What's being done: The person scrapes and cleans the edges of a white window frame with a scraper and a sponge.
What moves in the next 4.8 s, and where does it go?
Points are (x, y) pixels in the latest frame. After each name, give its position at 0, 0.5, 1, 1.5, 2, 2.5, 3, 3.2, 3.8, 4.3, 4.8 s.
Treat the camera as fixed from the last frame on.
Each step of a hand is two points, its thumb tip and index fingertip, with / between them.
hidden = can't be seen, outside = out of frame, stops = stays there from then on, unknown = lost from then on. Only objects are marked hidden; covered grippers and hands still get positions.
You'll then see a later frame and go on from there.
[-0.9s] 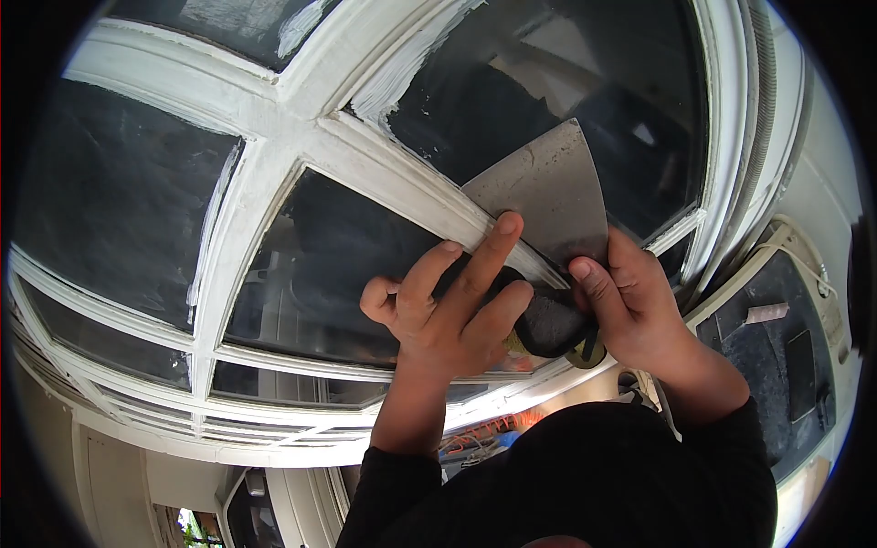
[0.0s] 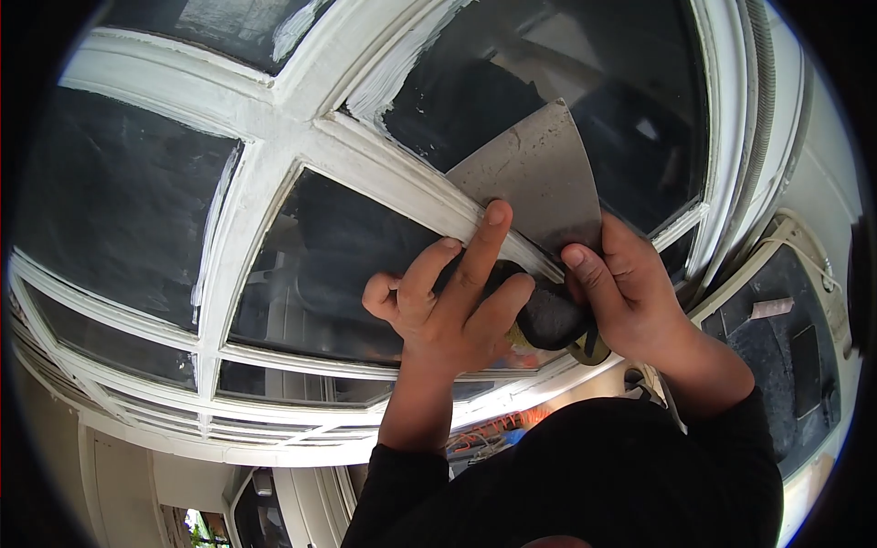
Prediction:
wide metal scraper: (540, 182) (531, 175) (525, 167) (515, 157) (526, 162) (523, 164) (521, 165) (515, 155) (517, 157) (534, 175) (540, 187)
left hand: (552, 299)/(512, 283) (552, 301)/(513, 283) (550, 302)/(513, 283) (544, 318)/(508, 289) (519, 279)/(505, 291) (544, 302)/(512, 287) (541, 297)/(510, 286) (540, 295)/(509, 282) (507, 278)/(509, 293) (541, 295)/(511, 285) (515, 278)/(509, 293)
right hand: (567, 254)/(557, 238) (563, 251)/(554, 233) (560, 243)/(547, 224) (553, 236)/(540, 218) (558, 239)/(549, 234) (557, 241)/(542, 227) (554, 239)/(542, 223) (552, 234)/(540, 218) (554, 234)/(543, 219) (565, 245)/(554, 231) (566, 252)/(557, 236)

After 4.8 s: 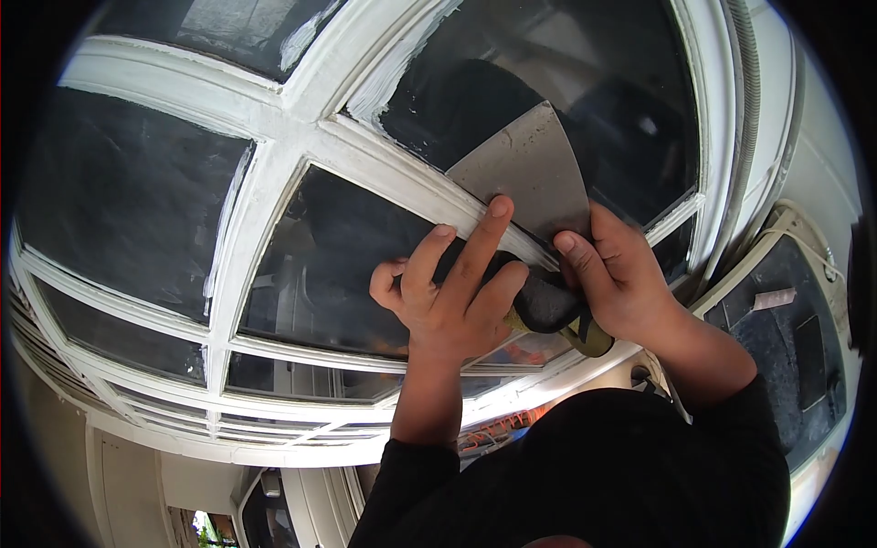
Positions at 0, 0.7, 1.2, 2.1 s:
wide metal scraper: (532, 179) (529, 176) (521, 165) (508, 152)
left hand: (510, 266)/(506, 281) (513, 264)/(508, 280) (540, 284)/(509, 271) (504, 260)/(508, 282)
right hand: (558, 240)/(550, 226) (559, 236)/(550, 227) (557, 230)/(551, 226) (546, 219)/(539, 214)

